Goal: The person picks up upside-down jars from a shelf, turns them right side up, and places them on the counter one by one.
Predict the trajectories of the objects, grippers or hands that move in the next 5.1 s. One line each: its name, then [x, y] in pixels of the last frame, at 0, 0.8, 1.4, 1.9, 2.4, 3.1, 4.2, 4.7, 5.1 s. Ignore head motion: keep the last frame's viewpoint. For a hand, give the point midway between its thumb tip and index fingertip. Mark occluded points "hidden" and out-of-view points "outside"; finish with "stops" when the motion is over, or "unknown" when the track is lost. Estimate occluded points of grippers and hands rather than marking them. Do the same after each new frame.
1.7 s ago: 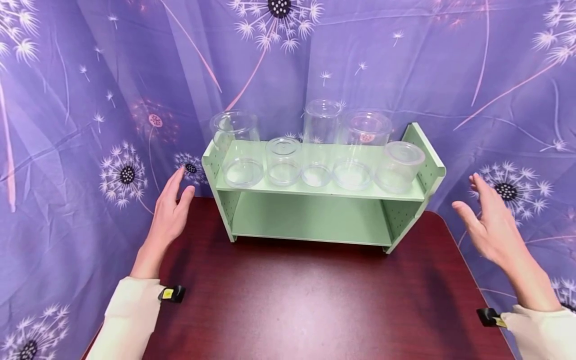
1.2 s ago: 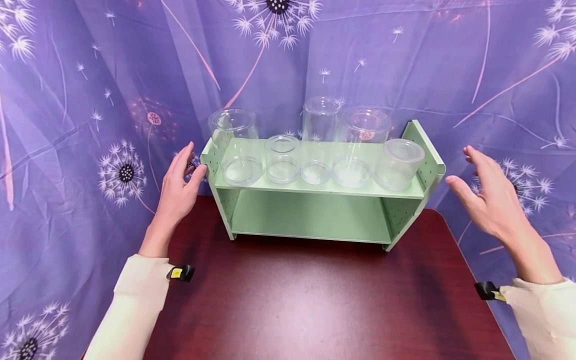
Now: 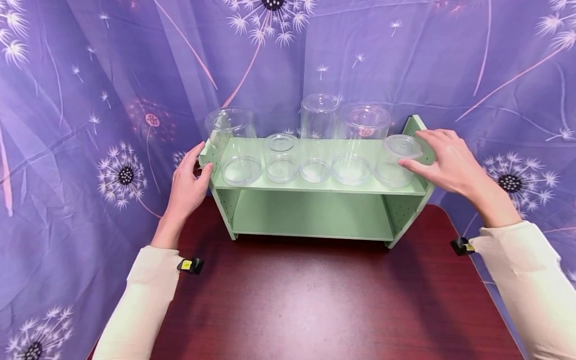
small frosted plastic jar: [397, 161] [395, 161] [399, 158] [425, 149] [458, 168] [475, 208] [441, 242] [413, 250] [394, 253]
right hand: [411, 147] [403, 148] [407, 147] [434, 138] [471, 158] [491, 199] [458, 235] [429, 245] [411, 249]

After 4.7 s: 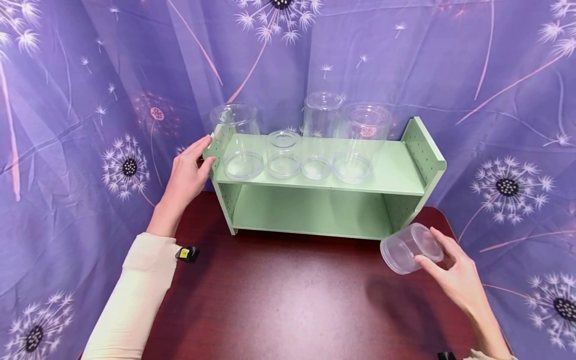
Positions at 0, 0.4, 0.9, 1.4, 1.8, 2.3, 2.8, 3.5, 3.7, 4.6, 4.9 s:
small frosted plastic jar: [411, 249] [393, 252] [372, 258] [361, 261] [352, 261] [345, 262] [335, 265] [329, 267] [328, 266] [308, 266] [292, 265]
left hand: [216, 146] [215, 146] [215, 147] [207, 155] [220, 194] [289, 245] [312, 264] [319, 270] [319, 269] [297, 263] [282, 262]
right hand: [427, 244] [409, 248] [388, 254] [376, 256] [367, 258] [360, 258] [351, 261] [346, 264] [347, 263] [383, 236] [418, 215]

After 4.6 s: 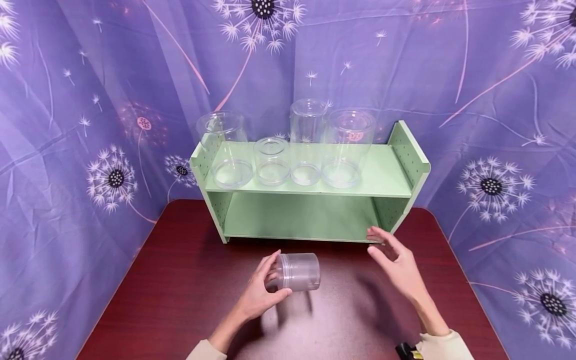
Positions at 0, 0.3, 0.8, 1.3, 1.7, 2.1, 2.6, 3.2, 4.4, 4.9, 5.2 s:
small frosted plastic jar: [299, 272] [283, 272] [249, 268] [222, 261] [206, 256] [198, 256] [197, 257] [202, 264] [212, 266] stops
left hand: [288, 269] [273, 269] [241, 264] [215, 258] [200, 253] [193, 252] [196, 251] [203, 257] [212, 260] stops
right hand: [373, 238] [406, 216] [440, 181] [432, 167] [424, 163] stops

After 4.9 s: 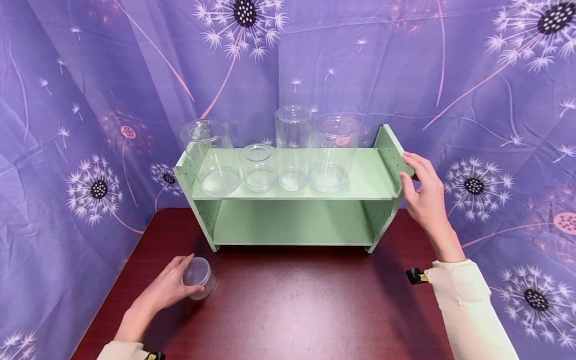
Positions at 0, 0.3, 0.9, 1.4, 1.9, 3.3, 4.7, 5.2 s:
large clear plastic jar: [212, 158] [212, 158] [212, 158] [212, 158] [212, 158] [212, 157] [205, 156] [195, 162]
left hand: [200, 272] [201, 270] [190, 242] [177, 210] [171, 170] [200, 132] [194, 128] [184, 133]

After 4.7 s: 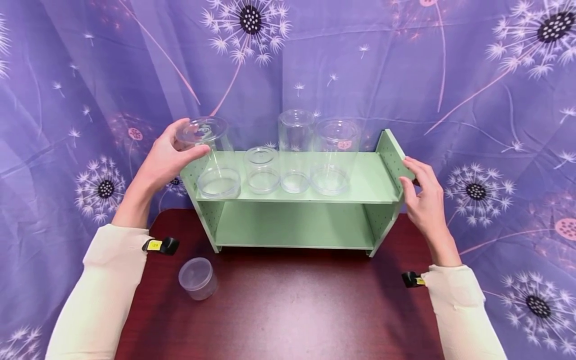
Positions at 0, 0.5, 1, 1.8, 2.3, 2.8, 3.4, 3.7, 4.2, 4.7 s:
large clear plastic jar: [210, 158] [200, 163] [195, 179] [204, 220] [228, 250] [238, 257] [249, 261] [258, 264] [274, 265] [291, 268]
left hand: [200, 130] [191, 135] [184, 153] [192, 203] [216, 233] [224, 241] [232, 248] [240, 251] [255, 251] [266, 254]
right hand: [406, 168] [406, 170] [405, 169] [406, 167] [405, 168] [410, 171] [427, 210] [410, 232] [361, 262] [332, 280]

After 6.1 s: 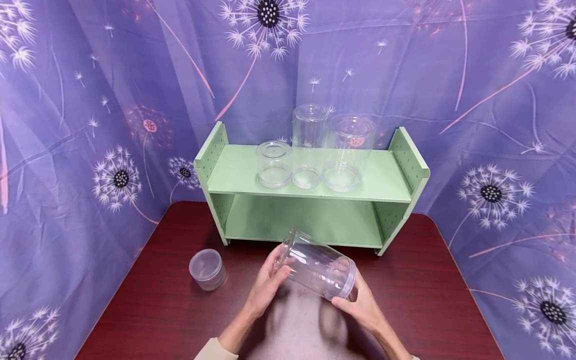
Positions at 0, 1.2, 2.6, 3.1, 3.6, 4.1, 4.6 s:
large clear plastic jar: [318, 267] [354, 262] [416, 252] [438, 249] [443, 248] [430, 257] [418, 270]
left hand: [289, 255] [245, 222] [202, 156] [208, 152] stops
right hand: [338, 279] [384, 266] [451, 250] [470, 243] [467, 240] [448, 246] [432, 258]

